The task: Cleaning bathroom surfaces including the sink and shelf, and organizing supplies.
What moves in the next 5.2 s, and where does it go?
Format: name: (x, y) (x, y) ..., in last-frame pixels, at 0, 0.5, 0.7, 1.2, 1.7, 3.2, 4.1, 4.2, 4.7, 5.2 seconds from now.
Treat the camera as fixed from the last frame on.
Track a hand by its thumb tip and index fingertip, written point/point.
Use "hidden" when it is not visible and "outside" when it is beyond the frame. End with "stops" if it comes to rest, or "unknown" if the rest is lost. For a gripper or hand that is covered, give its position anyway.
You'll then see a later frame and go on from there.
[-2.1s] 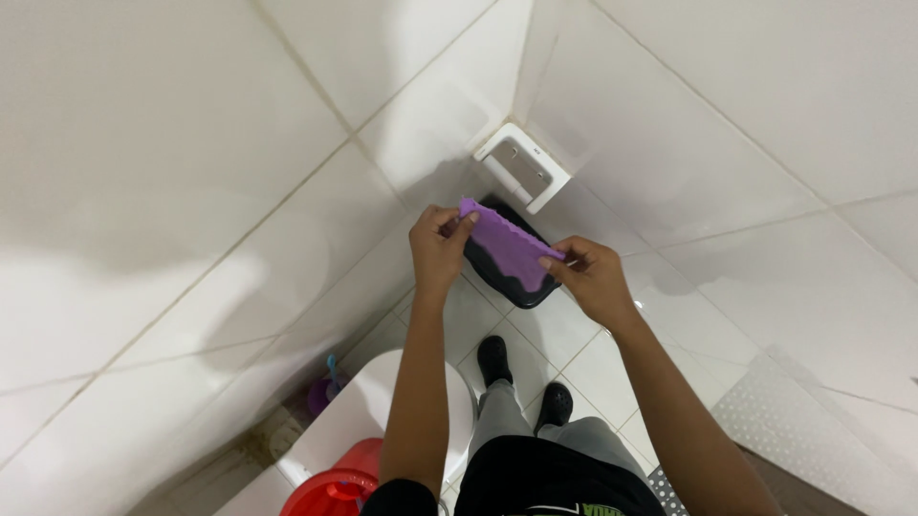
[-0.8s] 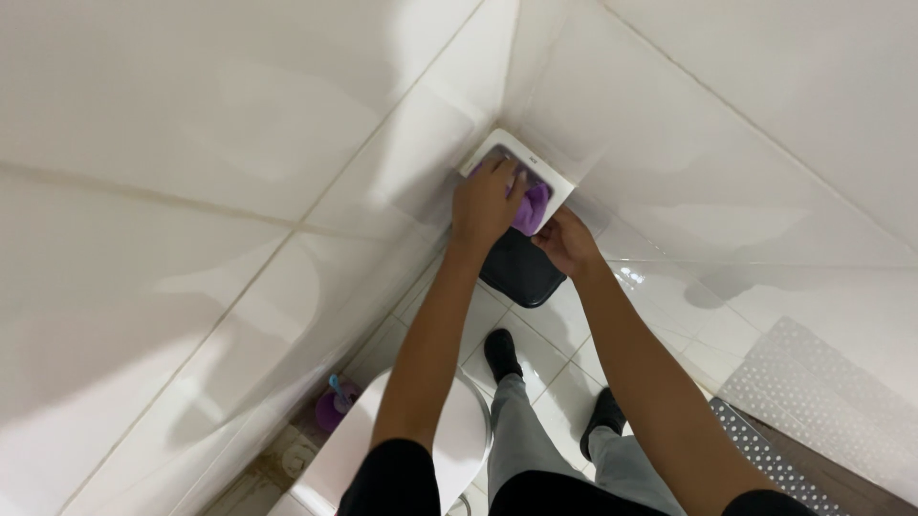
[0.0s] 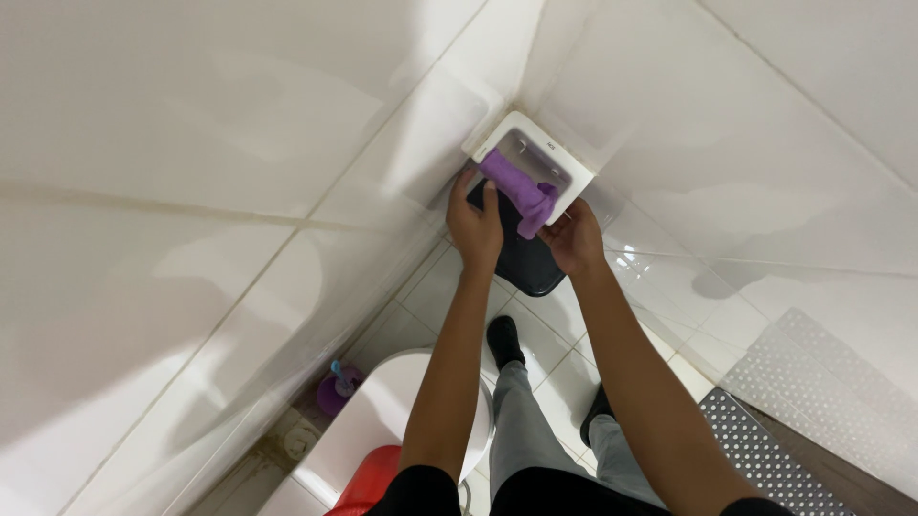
purple cleaning cloth: (519, 191) (528, 202) (531, 209) (531, 220) (553, 207) (547, 203) (493, 152) stops
black lidded trash bin: (521, 255) (521, 255) (521, 255) (521, 255) (521, 255) (521, 255) (521, 255) (521, 255) (521, 255) (431, 311)
left hand: (487, 182)/(474, 168) (517, 175)/(505, 173) (520, 181)/(505, 181) (532, 160)/(523, 157) (551, 163)/(542, 170) (531, 191)/(544, 171) (480, 284)/(473, 269) (477, 297)/(468, 283) (490, 319)/(480, 318) (506, 323)/(497, 343)
right hand: (569, 197)/(549, 192) (569, 198)/(560, 196) (571, 216)/(565, 214) (552, 244)/(542, 251) (572, 214)/(567, 241) (557, 227)/(570, 212) (579, 284)/(590, 287) (569, 288)/(571, 269) (525, 258)/(536, 225) (527, 282)/(547, 264)

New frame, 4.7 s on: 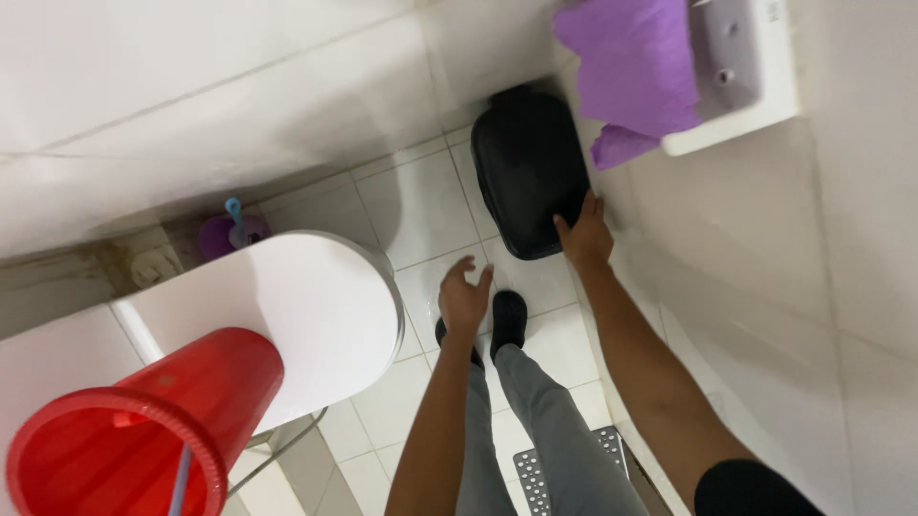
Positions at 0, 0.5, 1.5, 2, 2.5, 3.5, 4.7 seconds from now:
black lidded trash bin: (531, 172) (533, 209) (542, 264) (516, 233) (439, 289) outside outside
left hand: (490, 269)/(472, 259) (482, 278)/(448, 290) (458, 309)/(474, 313) (419, 286)/(434, 296) (298, 399)/(335, 384) outside outside
right hand: (556, 221)/(594, 193) (544, 250)/(575, 244) (567, 237)/(589, 194) (566, 182)/(582, 153) (482, 314)/(503, 289) outside outside

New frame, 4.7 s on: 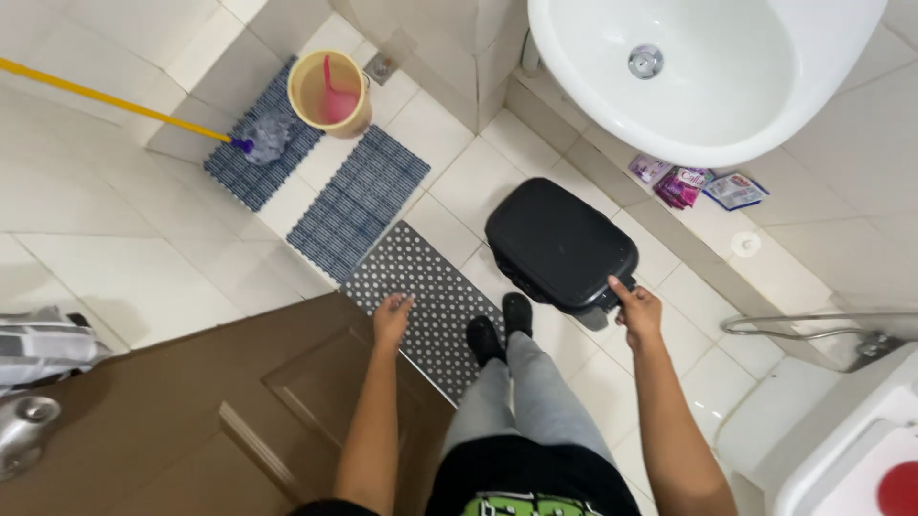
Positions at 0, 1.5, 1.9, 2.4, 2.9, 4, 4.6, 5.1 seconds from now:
black lidded trash bin: (561, 247) (576, 162) (568, 148) (567, 211) stops
left hand: (410, 298)/(401, 295) (501, 167)/(495, 144) (508, 167)/(505, 135) (451, 214)/(434, 197) (370, 235)/(356, 233) (317, 218)/(307, 220) (303, 232)/(294, 233) (385, 206)/(379, 203)
right hand: (612, 279)/(629, 300) (586, 176)/(583, 182) (583, 159)/(581, 171) (544, 196)/(553, 194) (483, 206)/(489, 188) (480, 226)/(488, 216) (481, 240)/(492, 247) (487, 179)/(483, 200)

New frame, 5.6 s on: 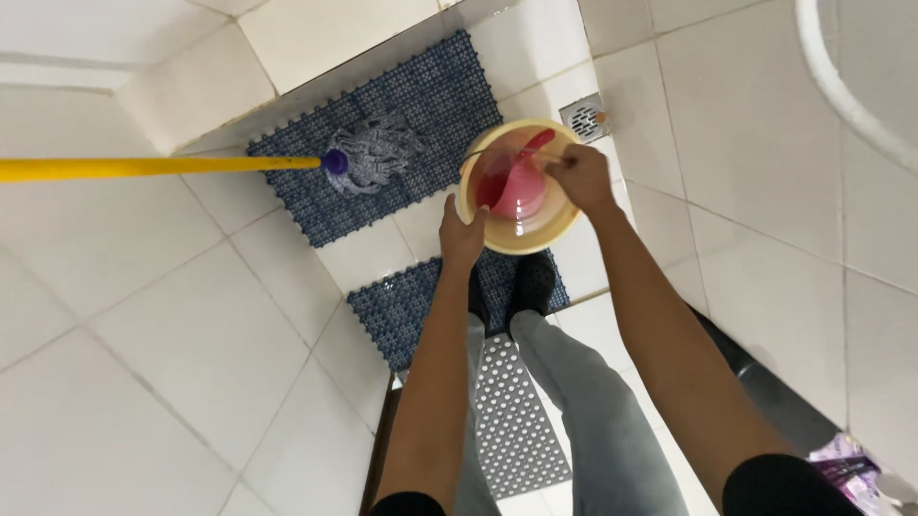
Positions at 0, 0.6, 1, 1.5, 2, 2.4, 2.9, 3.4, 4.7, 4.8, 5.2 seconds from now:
yellow bucket with pink dipper: (524, 186) (513, 182) (541, 234) (601, 321) (613, 407) (594, 439) (576, 486) (595, 488) outside outside outside
left hand: (485, 207)/(449, 193) (415, 303)/(388, 292) (352, 324)/(328, 312) (408, 284)/(392, 267) (566, 254)/(555, 229) (654, 271)/(646, 249) (818, 428)/(809, 411) (830, 459)/(823, 439) outside outside outside
right hand: (545, 168)/(564, 171) (506, 200)/(513, 199) (532, 251)/(538, 252) (595, 327)/(595, 332) (621, 408)/(613, 413) (615, 449)/(605, 449) outside/(598, 515) outside outside stops

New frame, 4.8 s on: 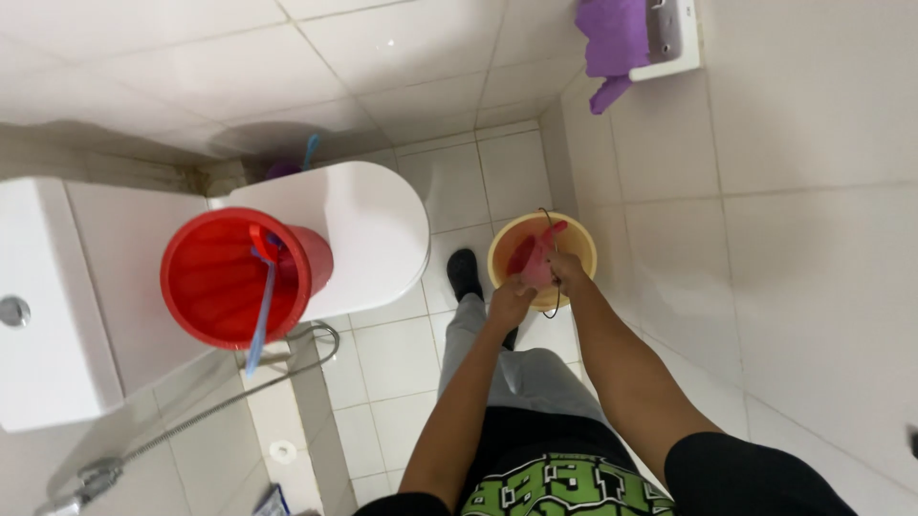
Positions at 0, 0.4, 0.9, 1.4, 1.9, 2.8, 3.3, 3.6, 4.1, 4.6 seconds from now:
yellow bucket with pink dipper: (542, 259) (533, 228) (539, 218) (536, 198) (515, 172) (520, 53) stops
teal-handled toilet brush: (310, 152) (310, 152) (310, 152) (310, 152) (310, 152) (310, 152) outside outside outside outside
light blue long-handled brush: (264, 311) (264, 311) (264, 311) (264, 311) (264, 311) (264, 311) (264, 311) (264, 311) (264, 311) outside
left hand: (535, 290)/(527, 282) (565, 257)/(548, 244) (572, 244)/(556, 227) (557, 244)/(533, 235) (510, 213)/(493, 210) (400, 59)/(400, 59) (395, 35)/(396, 42) (396, 27)/(396, 35) (389, 42)/(388, 45) (358, 16)/(356, 13)
right hand: (544, 259)/(547, 265) (535, 223)/(538, 227) (537, 216)/(540, 216) (530, 182)/(535, 185) (535, 140)/(547, 132) outside (332, 12)/(333, 18) (260, 7)/outside outside outside

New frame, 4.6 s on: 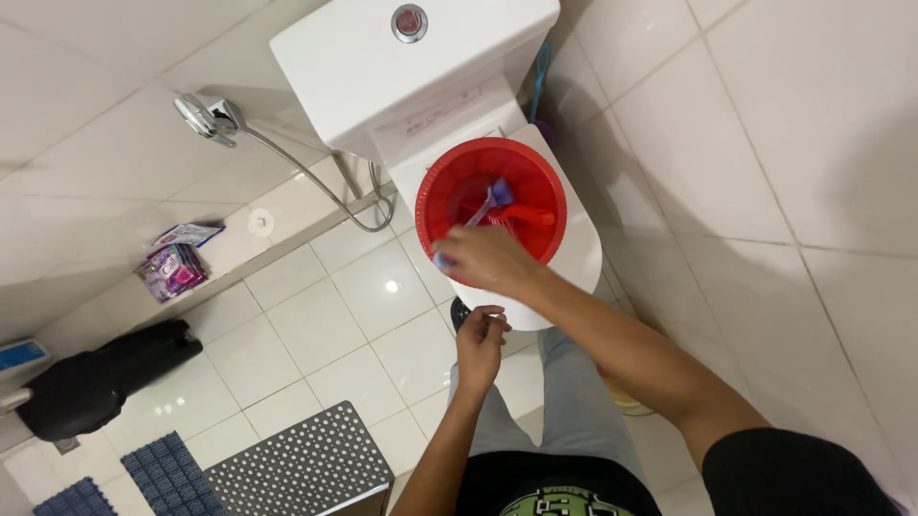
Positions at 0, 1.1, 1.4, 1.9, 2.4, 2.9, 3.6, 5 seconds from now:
light blue long-handled brush: (478, 218) (546, 99) (516, 89) (505, 102) (491, 87) hidden hidden hidden
red scrub brush: (521, 216) (521, 216) (521, 216) (521, 216) (521, 216) (513, 166) (544, 159) (454, 240)
red plastic bucket: (491, 211) (491, 211) (491, 211) (491, 211) (491, 211) (491, 211) (491, 211) (424, 259)
left hand: (498, 321)/(503, 311) (506, 236)/(507, 230) (507, 223)/(500, 218) (502, 223)/(495, 217) (500, 221)/(493, 214) (511, 224)/(508, 215) (487, 236)/(487, 226) (425, 301)/(423, 306)
right hand: (447, 269)/(440, 252) (544, 99)/(553, 78) (508, 85)/(517, 67) (506, 90)/(499, 88) (516, 73)/(521, 61) (524, 157)/(529, 134) (578, 143)/(591, 131) (558, 262)/(569, 257)

